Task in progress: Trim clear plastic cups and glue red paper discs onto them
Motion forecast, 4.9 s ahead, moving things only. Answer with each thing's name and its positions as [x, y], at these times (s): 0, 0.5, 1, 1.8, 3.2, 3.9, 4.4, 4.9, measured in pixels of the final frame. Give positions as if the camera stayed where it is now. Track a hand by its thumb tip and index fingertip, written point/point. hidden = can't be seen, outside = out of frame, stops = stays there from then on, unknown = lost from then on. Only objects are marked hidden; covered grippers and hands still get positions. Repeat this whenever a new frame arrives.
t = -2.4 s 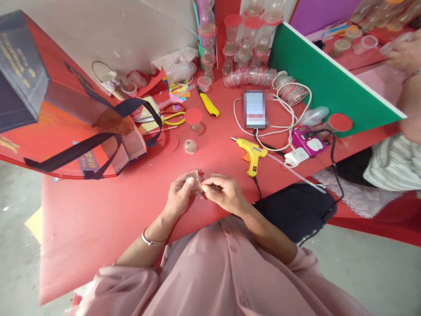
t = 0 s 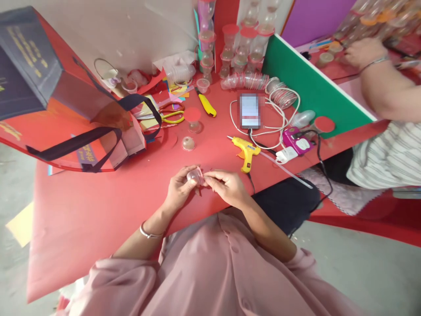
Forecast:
small clear plastic cup: [195, 176] [200, 177] [201, 173] [196, 176] [202, 173] stops
left hand: [197, 179]/[199, 167] [204, 181]/[204, 167] [207, 174]/[207, 164] [201, 180]/[200, 165] [205, 177]/[203, 163] [207, 182]/[202, 165] stops
right hand: [206, 178]/[201, 180] [210, 180]/[207, 182] [211, 176]/[209, 178] [211, 167]/[209, 169] [216, 167]/[211, 171] [214, 168]/[211, 178] [216, 169]/[213, 181] [209, 172]/[211, 182]

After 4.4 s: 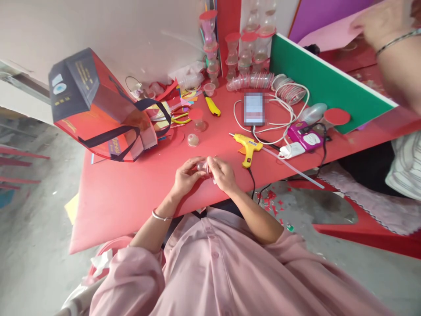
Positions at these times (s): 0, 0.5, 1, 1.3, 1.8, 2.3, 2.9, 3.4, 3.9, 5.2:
small clear plastic cup: [203, 167] [201, 165] [197, 163] [198, 162] [196, 162] [191, 160] [192, 161] [190, 162] [188, 158] [192, 164]
left hand: [206, 173]/[203, 159] [206, 173]/[202, 158] [199, 168]/[200, 157] [199, 167]/[200, 155] [198, 166]/[198, 155] [184, 158]/[194, 158] [188, 164]/[193, 157] [185, 165]/[191, 156] [182, 163]/[189, 154] [194, 172]/[192, 156]
right hand: [210, 159]/[210, 171] [204, 162]/[208, 172] [204, 158]/[205, 171] [203, 155]/[205, 169] [202, 158]/[200, 167] [196, 167]/[193, 164] [194, 167]/[193, 162] [195, 168]/[193, 167] [193, 163]/[199, 162] [201, 162]/[202, 163]

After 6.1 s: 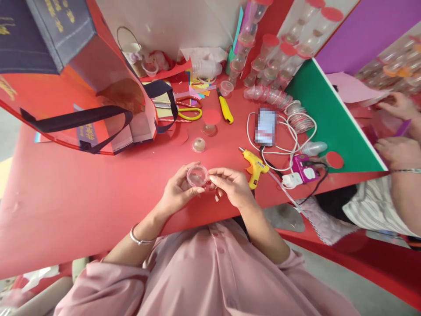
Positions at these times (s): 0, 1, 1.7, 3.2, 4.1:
small clear plastic cup: [197, 176] [199, 180] [198, 182] [196, 186] [198, 179]
left hand: [204, 190]/[198, 163] [205, 187]/[202, 169] [205, 191]/[200, 176] [205, 195]/[200, 180] [202, 194]/[198, 171]

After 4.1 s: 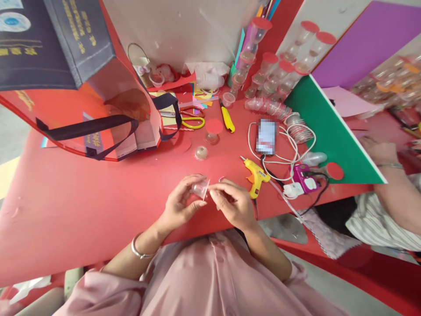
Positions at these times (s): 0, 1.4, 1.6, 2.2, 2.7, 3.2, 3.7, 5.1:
left hand: [204, 203]/[201, 180] [204, 194]/[204, 181] stops
right hand: [213, 192]/[209, 191] [215, 190]/[214, 195] [215, 189]/[212, 195] [214, 187]/[207, 192] [214, 188]/[208, 192] [214, 189]/[213, 196] [214, 187]/[207, 191] [229, 183]/[220, 182]

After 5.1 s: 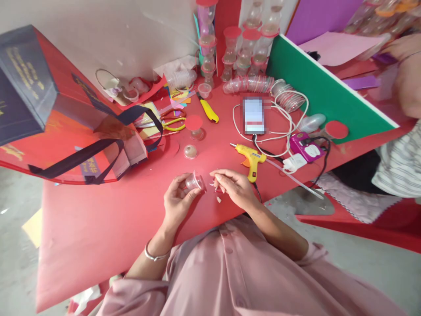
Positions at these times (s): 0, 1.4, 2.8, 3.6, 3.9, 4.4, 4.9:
left hand: [200, 190]/[190, 176] [201, 191]/[191, 177] [203, 193]/[197, 177] stops
right hand: [218, 175]/[211, 175] [216, 177]/[212, 177] [206, 183]/[207, 192] [205, 186]/[202, 191] stops

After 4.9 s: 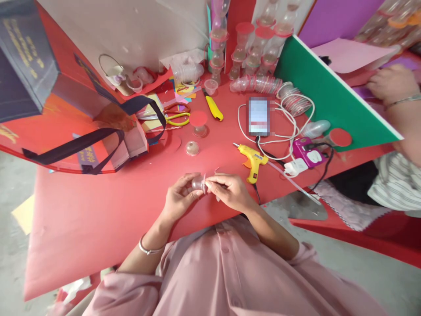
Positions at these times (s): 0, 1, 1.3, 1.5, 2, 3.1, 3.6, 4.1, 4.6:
small clear plastic cup: [199, 183] [199, 184] [202, 187] [201, 187] [205, 183] [204, 179] [205, 179] [201, 176] [200, 174]
left hand: [202, 192]/[199, 175] [203, 193]/[200, 176] [201, 194]/[204, 178] [201, 193]/[203, 177] [210, 190]/[209, 171] [214, 185]/[212, 169] [212, 185]/[214, 171] [207, 181]/[206, 166] [208, 180]/[207, 165]
right hand: [209, 183]/[204, 187] [209, 184]/[210, 194] [208, 185]/[207, 196] [208, 184]/[206, 196] [215, 182]/[216, 191] [212, 175]/[216, 187] [213, 178]/[211, 185] [212, 175]/[207, 179] [220, 169]/[219, 181]

